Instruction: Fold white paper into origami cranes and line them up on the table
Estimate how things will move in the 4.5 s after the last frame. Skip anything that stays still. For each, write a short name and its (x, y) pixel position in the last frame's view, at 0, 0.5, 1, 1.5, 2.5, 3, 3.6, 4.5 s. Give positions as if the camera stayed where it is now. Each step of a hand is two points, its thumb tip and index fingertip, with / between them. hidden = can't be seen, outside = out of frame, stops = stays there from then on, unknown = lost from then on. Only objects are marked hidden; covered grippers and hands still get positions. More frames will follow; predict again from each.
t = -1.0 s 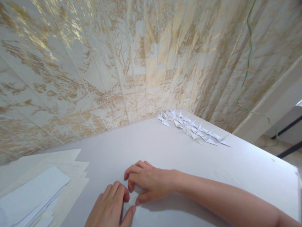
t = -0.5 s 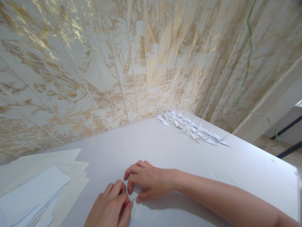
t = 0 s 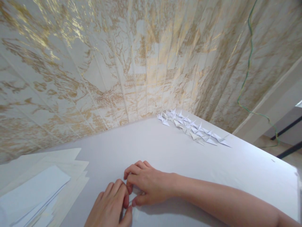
small white origami paper: (133, 197) (135, 201) (136, 201) (134, 200) (131, 196) (124, 191) (136, 189) (136, 192)
left hand: (124, 205)/(128, 207) (124, 210)/(131, 211) (123, 213)/(130, 212) (122, 219)/(130, 212) (126, 191)/(125, 204) (127, 185)/(129, 182) (127, 192)/(130, 182) (127, 188)/(127, 196)
right hand: (132, 208)/(131, 195) (134, 210)/(131, 197) (142, 198)/(131, 195) (135, 211)/(130, 198) (133, 202)/(127, 189) (127, 198)/(132, 195) (133, 182)/(132, 181) (137, 183)/(137, 184)

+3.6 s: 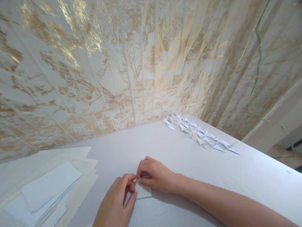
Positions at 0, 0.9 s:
left hand: (134, 191)/(136, 183) (134, 188)/(134, 196)

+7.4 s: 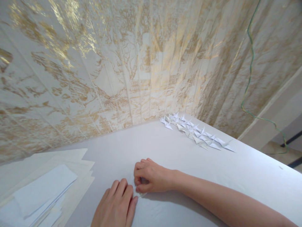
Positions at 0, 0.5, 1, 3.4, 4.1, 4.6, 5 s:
left hand: (132, 197)/(132, 196) (132, 196)/(132, 196) (133, 195)/(134, 195) (135, 199)/(135, 202) (132, 196)/(134, 199) stops
right hand: (137, 192)/(140, 188) (137, 191)/(140, 188) (137, 191)/(140, 187) (143, 197)/(147, 193) (143, 195)/(146, 194) (143, 192)/(147, 191) (142, 191)/(147, 189)

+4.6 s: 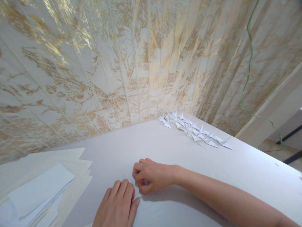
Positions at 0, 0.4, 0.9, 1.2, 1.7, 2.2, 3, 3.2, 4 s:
left hand: (136, 197)/(134, 197) (134, 196)/(133, 197) (134, 196)/(134, 198) (134, 196)/(134, 198) (135, 194)/(136, 195) (135, 193)/(134, 199) (127, 194)/(132, 199) stops
right hand: (141, 191)/(145, 190) (141, 189)/(145, 188) (141, 189)/(145, 188) (140, 188)/(146, 187) (138, 187)/(143, 187) (139, 187)/(143, 187) (139, 190)/(142, 188) (140, 189)/(143, 188) (135, 199)/(136, 188)

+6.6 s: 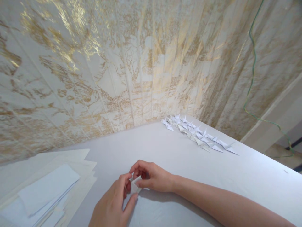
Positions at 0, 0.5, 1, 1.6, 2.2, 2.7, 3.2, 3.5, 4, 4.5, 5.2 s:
small white origami paper: (135, 186) (135, 190) (133, 192) (131, 196) (131, 197) (128, 198) (134, 197) (135, 197) (137, 201) (134, 202) (134, 203)
left hand: (131, 192)/(132, 181) (133, 190)/(135, 187) (134, 191)/(134, 189) (136, 195)/(139, 200) (134, 192)/(137, 199) (135, 190)/(136, 193) (133, 185)/(133, 183) (135, 186)/(134, 184) (137, 190)/(135, 190) stops
right hand: (136, 187)/(131, 176) (134, 195)/(128, 180) (135, 195)/(129, 179) (135, 195)/(129, 186) (137, 204)/(125, 184) (132, 203)/(124, 184) (134, 188)/(129, 173) (135, 187)/(129, 173) (134, 192)/(128, 179) (138, 194)/(130, 185) (137, 198)/(128, 186)

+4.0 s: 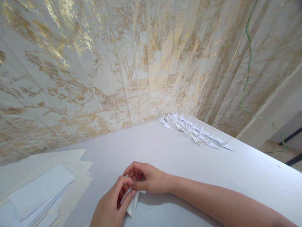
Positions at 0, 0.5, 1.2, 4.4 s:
small white origami paper: (133, 201) (131, 201) (130, 203) (135, 189)
right hand: (130, 191)/(124, 178) (135, 193)/(126, 184) (134, 197)/(125, 186) (137, 179)/(132, 186)

